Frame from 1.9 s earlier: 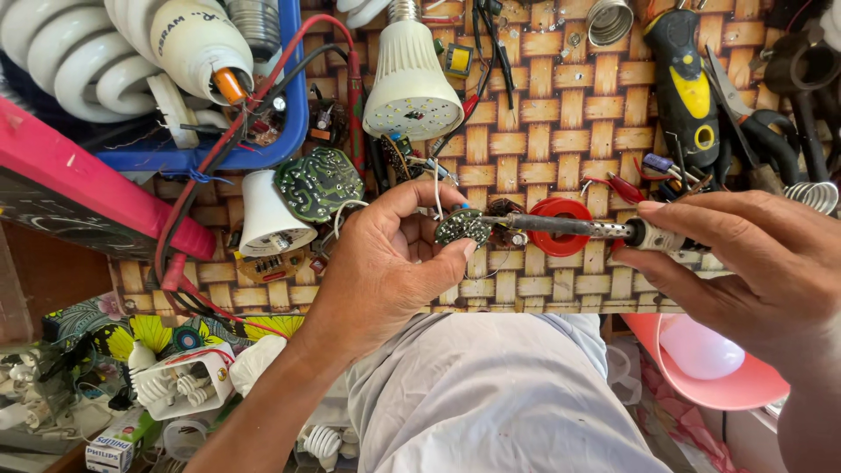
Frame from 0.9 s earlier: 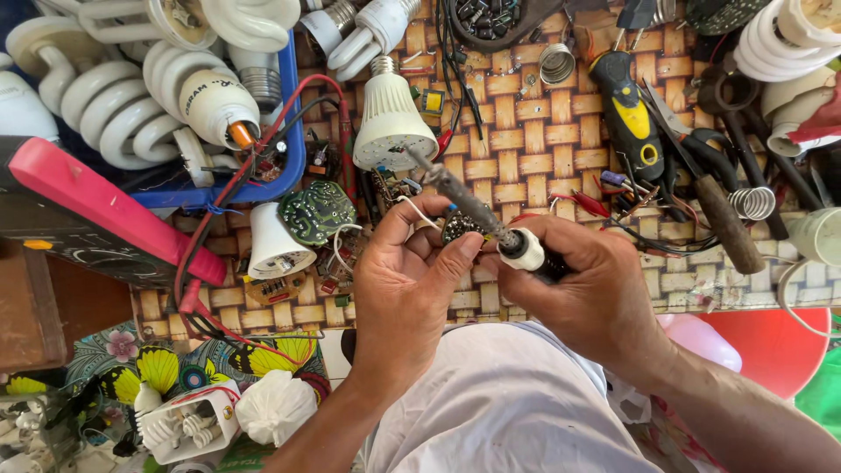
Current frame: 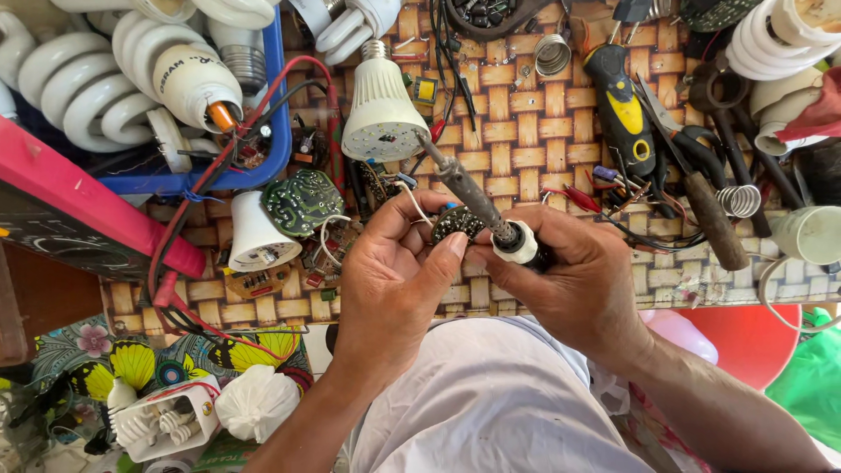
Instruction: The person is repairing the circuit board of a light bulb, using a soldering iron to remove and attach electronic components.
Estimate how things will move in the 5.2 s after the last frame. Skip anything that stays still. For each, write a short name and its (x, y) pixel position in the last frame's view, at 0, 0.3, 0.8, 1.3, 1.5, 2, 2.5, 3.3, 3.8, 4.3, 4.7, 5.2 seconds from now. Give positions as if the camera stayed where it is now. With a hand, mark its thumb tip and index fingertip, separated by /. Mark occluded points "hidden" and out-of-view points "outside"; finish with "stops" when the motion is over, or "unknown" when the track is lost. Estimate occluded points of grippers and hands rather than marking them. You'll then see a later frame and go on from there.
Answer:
soldering iron: (505, 233) (502, 235) (498, 239) (591, 223) (587, 238) (584, 246) (582, 251) (588, 247) (590, 251) (584, 253) (575, 255) (569, 257)
round green circuit board with white wire: (459, 223) (455, 227) (453, 232) (437, 242) (431, 241) (430, 240) (431, 240) (430, 245) (430, 247) (429, 247) (433, 245) (438, 240)
left hand: (460, 241)/(450, 205) (455, 237)/(447, 202) (452, 233)/(449, 206) (441, 242)/(448, 225) (436, 243)/(440, 222) (436, 243)/(438, 220) (434, 245)/(436, 224) (432, 247)/(439, 227) (435, 250)/(440, 228) (436, 249)/(439, 232) (437, 246)/(441, 226) (437, 247)/(435, 216)
right hand: (472, 254)/(487, 244) (469, 256)/(483, 251) (468, 260)/(483, 250) (581, 243)/(600, 190) (574, 246)/(594, 207) (572, 256)/(593, 229) (571, 259)/(587, 231) (575, 261)/(594, 222) (575, 260)/(600, 223) (568, 267)/(598, 236) (561, 268)/(588, 234) (558, 270)/(579, 235)

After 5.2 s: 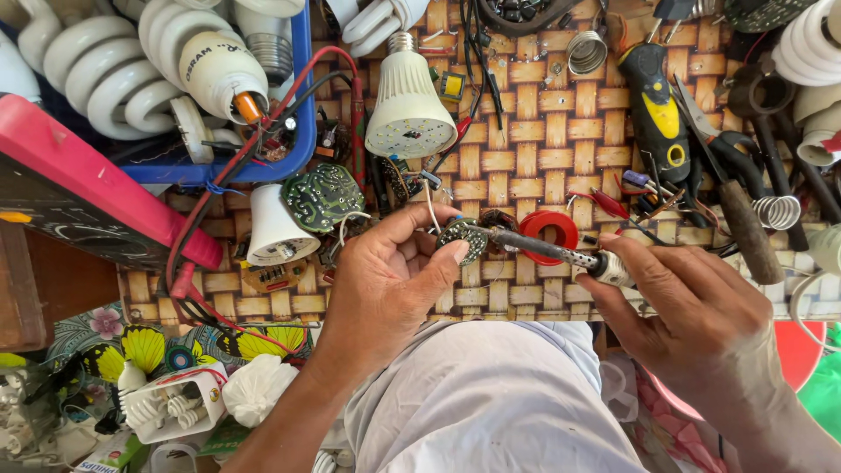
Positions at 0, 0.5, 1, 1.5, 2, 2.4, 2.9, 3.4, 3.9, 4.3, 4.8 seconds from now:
soldering iron: (597, 265) (597, 274) (599, 277) (591, 278) (590, 277) (589, 274) (618, 270) (612, 279) stops
right hand: (584, 277)/(609, 243) (582, 286)/(610, 252) (580, 291)/(612, 246) (580, 299)/(602, 255) (593, 300)/(595, 253) (585, 293)/(593, 251) (616, 283)/(626, 248) (603, 290)/(620, 260) (601, 292)/(615, 255) (610, 290)/(618, 258) (603, 289)/(614, 255)

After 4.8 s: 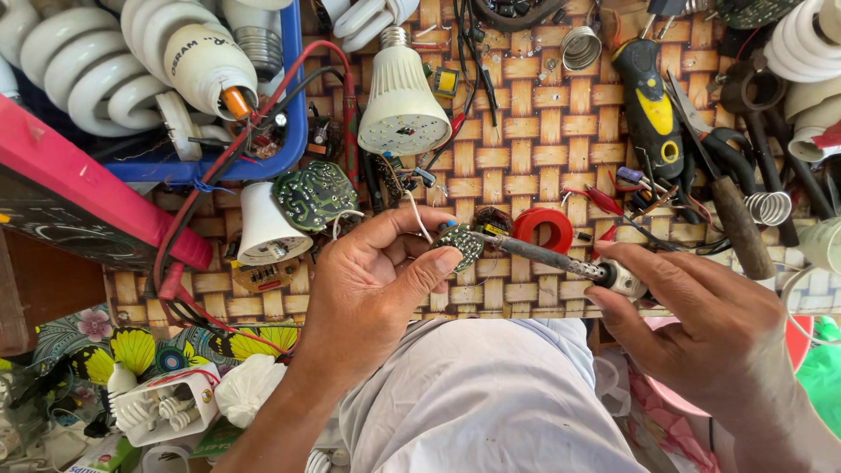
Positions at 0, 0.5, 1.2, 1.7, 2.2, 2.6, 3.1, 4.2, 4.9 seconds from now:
soldering iron: (605, 273) (604, 273) (604, 270) (613, 274) (614, 273) (615, 276) (615, 278) (589, 207) (569, 142)
round green circuit board with white wire: (459, 246) (459, 247) (457, 249) (458, 253) (457, 253) (458, 254) (457, 255) (467, 249) (410, 230)
left hand: (452, 256)/(450, 220) (453, 260)/(451, 224) (452, 256)/(452, 224) (452, 257)/(455, 228) (453, 256)/(452, 226) (454, 257)/(453, 228) (453, 259)/(452, 229) (462, 273)/(455, 244) (408, 258)/(392, 230)
right hand: (596, 285)/(607, 251) (594, 283)/(606, 249) (599, 282)/(610, 246) (599, 284)/(622, 246) (597, 279)/(625, 250) (600, 282)/(626, 252) (601, 285)/(628, 255) (573, 242)/(583, 199) (551, 170)/(589, 116)

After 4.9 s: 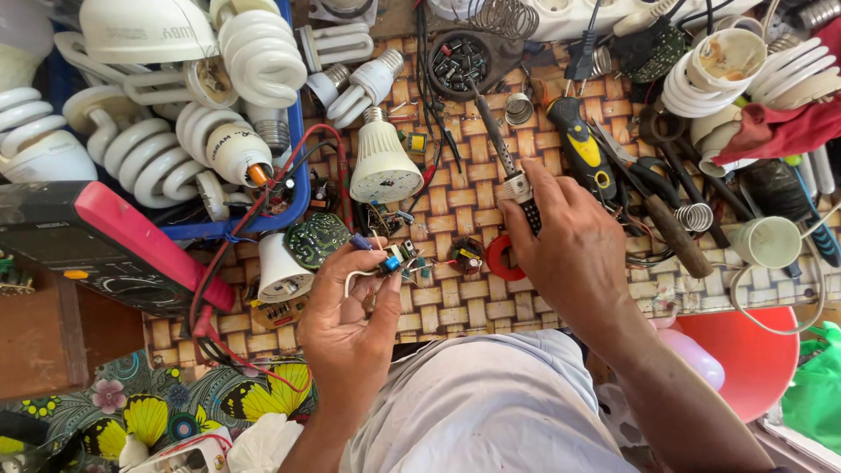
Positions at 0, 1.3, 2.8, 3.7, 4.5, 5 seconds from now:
soldering iron: (515, 180) (503, 176) (503, 176) (503, 176) (523, 186) (534, 275)
round circuit board with yellow transformer: (467, 255) (451, 243) (478, 242) (485, 271) (436, 252) (417, 253)
left hand: (393, 282)/(378, 259) (391, 272)/(387, 259) (461, 289)/(447, 267) (471, 309)/(473, 279) (415, 261)/(425, 230) (390, 251)/(412, 231)
right hand: (506, 203)/(528, 159) (479, 260)/(485, 239) (501, 278)/(515, 247) (507, 283)/(497, 242) (526, 209)/(533, 172) (539, 290)/(551, 265)

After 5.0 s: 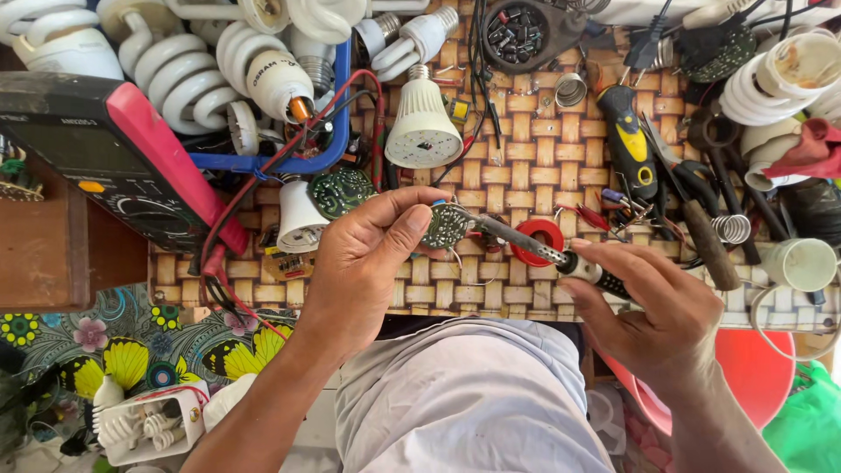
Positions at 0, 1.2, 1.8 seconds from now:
round circuit board with yellow transformer: (444, 225) (431, 236) (433, 245)
left hand: (425, 213)/(448, 198) (421, 223)/(439, 215) (427, 230)/(439, 221)
right hand: (567, 277)/(585, 254) (563, 282)/(579, 249) (570, 263)/(578, 234)

